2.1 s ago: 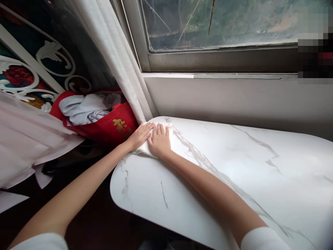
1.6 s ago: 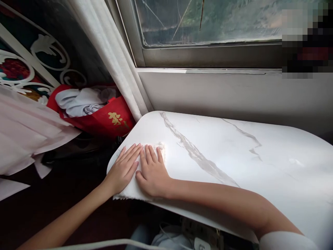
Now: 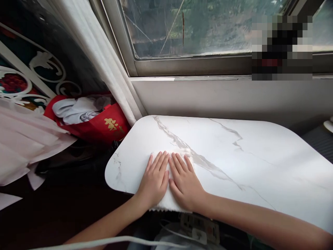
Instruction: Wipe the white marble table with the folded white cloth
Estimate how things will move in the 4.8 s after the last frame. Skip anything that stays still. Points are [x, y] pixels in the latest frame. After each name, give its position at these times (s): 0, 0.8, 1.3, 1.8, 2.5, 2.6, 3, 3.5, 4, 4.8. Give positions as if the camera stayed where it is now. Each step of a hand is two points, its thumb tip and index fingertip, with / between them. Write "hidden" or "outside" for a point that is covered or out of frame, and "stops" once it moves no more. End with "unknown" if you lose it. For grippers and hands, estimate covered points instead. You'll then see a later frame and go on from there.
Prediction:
folded white cloth: [170, 183] [191, 125] [195, 133] [217, 192] [216, 126] [217, 126] [225, 141] [259, 202] [240, 138] [268, 156]
left hand: [167, 171]/[172, 153] [189, 120]/[191, 115] [194, 125]/[195, 120] [216, 186]/[217, 164] [215, 120]/[215, 115] [215, 119]/[215, 115] [223, 134]/[222, 126] [258, 199]/[256, 173] [240, 129]/[238, 123] [267, 147]/[260, 136]
right hand: [169, 179]/[167, 159] [191, 123]/[191, 115] [197, 129]/[196, 120] [219, 191]/[217, 168] [218, 121]/[216, 115] [219, 121]/[216, 115] [225, 136]/[222, 127] [263, 197]/[265, 173] [243, 132]/[240, 124] [268, 149]/[261, 137]

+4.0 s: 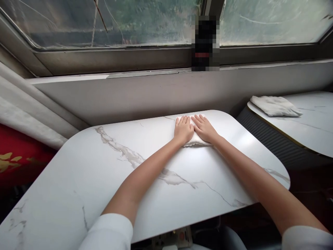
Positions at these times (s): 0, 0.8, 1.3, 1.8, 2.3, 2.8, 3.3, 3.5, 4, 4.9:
folded white cloth: [193, 132] [214, 144] [256, 175] [233, 136] [220, 119] [238, 135] [248, 179] [231, 174] [199, 126] [197, 142]
left hand: [191, 124]/[189, 117] [212, 137]/[207, 127] [259, 172]/[244, 152] [230, 128]/[224, 120] [218, 113]/[212, 108] [237, 130]/[229, 121] [253, 177]/[244, 156] [233, 168]/[228, 151] [197, 120]/[196, 114] [195, 136]/[194, 127]
right hand: [193, 126]/[191, 118] [213, 138]/[208, 127] [256, 168]/[250, 151] [233, 129]/[228, 121] [221, 114]/[215, 108] [239, 131]/[233, 122] [252, 175]/[246, 154] [235, 167]/[228, 148] [201, 121]/[197, 114] [199, 137]/[195, 127]

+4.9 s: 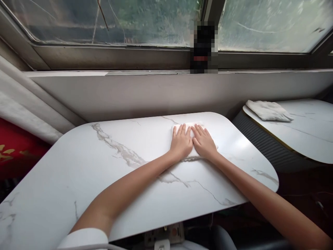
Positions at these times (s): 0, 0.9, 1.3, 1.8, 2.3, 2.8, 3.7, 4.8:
folded white cloth: [192, 142] [170, 150] [163, 125] [162, 138] [143, 200] [136, 154] [126, 145] [105, 145]
left hand: [190, 136]/[190, 127] [166, 142]/[167, 130] [160, 119]/[161, 113] [159, 132]/[160, 123] [139, 191]/[145, 168] [132, 148]/[135, 136] [122, 137]/[126, 127] [103, 139]/[107, 128]
right hand: [194, 137]/[192, 127] [170, 144]/[170, 132] [164, 121]/[163, 114] [162, 134]/[162, 124] unknown

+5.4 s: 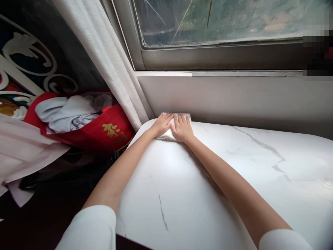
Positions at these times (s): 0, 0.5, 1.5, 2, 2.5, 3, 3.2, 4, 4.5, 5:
folded white cloth: [172, 128] [141, 175] [157, 130] [148, 148] [133, 217] [158, 154] [172, 135] [178, 161] [201, 249] [207, 137]
left hand: [170, 124]/[174, 116] [138, 169]/[146, 151] [155, 121]/[160, 116] [148, 138]/[154, 130] [128, 202]/[138, 178] [156, 146]/[160, 136] [170, 129]/[173, 121] [176, 153]/[179, 141] [193, 226]/[203, 197] [207, 131]/[208, 123]
right hand: [172, 125]/[175, 115] [137, 177]/[144, 154] [156, 123]/[161, 116] [148, 143]/[154, 130] [122, 230]/[133, 184] [158, 147]/[161, 135] [173, 128]/[175, 120] [180, 156]/[181, 140] [200, 248]/[195, 199] [209, 130]/[209, 123]

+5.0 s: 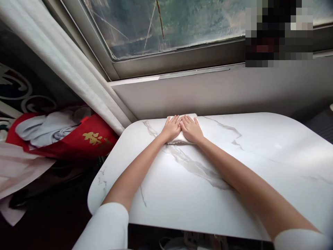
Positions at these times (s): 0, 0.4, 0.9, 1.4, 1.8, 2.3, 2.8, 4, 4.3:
folded white cloth: [181, 130] [183, 128] [203, 194] [211, 175] [208, 126] [217, 143] [252, 216] [246, 136] [280, 186]
left hand: [180, 124]/[181, 117] [182, 123]/[184, 116] [200, 184]/[203, 163] [208, 166]/[209, 151] [206, 121]/[207, 114] [214, 138]/[214, 127] [251, 215]/[247, 182] [246, 131]/[240, 121] [287, 183]/[269, 157]
right hand: [180, 123]/[182, 117] [184, 122]/[185, 116] [203, 190]/[198, 164] [212, 167]/[208, 150] [211, 121]/[208, 114] [218, 140]/[214, 128] [257, 219]/[250, 187] [248, 131]/[241, 121] [283, 179]/[272, 156]

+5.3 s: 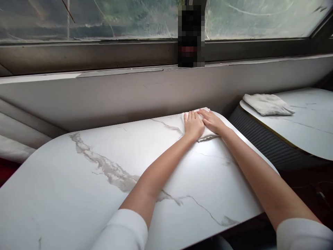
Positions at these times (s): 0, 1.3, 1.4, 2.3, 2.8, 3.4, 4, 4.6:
folded white cloth: [201, 125] [258, 180] [252, 168] [214, 121] [237, 154] [220, 162] [192, 122] [198, 154]
left hand: [200, 119]/[195, 113] [263, 176]/[250, 154] [257, 163]/[245, 145] [214, 115]/[207, 108] [240, 150]/[231, 135] [222, 156]/[216, 141] [192, 116]/[190, 110] [199, 147]/[195, 134]
right hand: [203, 119]/[196, 113] [262, 171]/[249, 153] [256, 159]/[244, 144] [216, 115]/[210, 109] [240, 148]/[233, 134] [224, 154]/[216, 139] [194, 116]/[191, 111] [201, 147]/[196, 135]

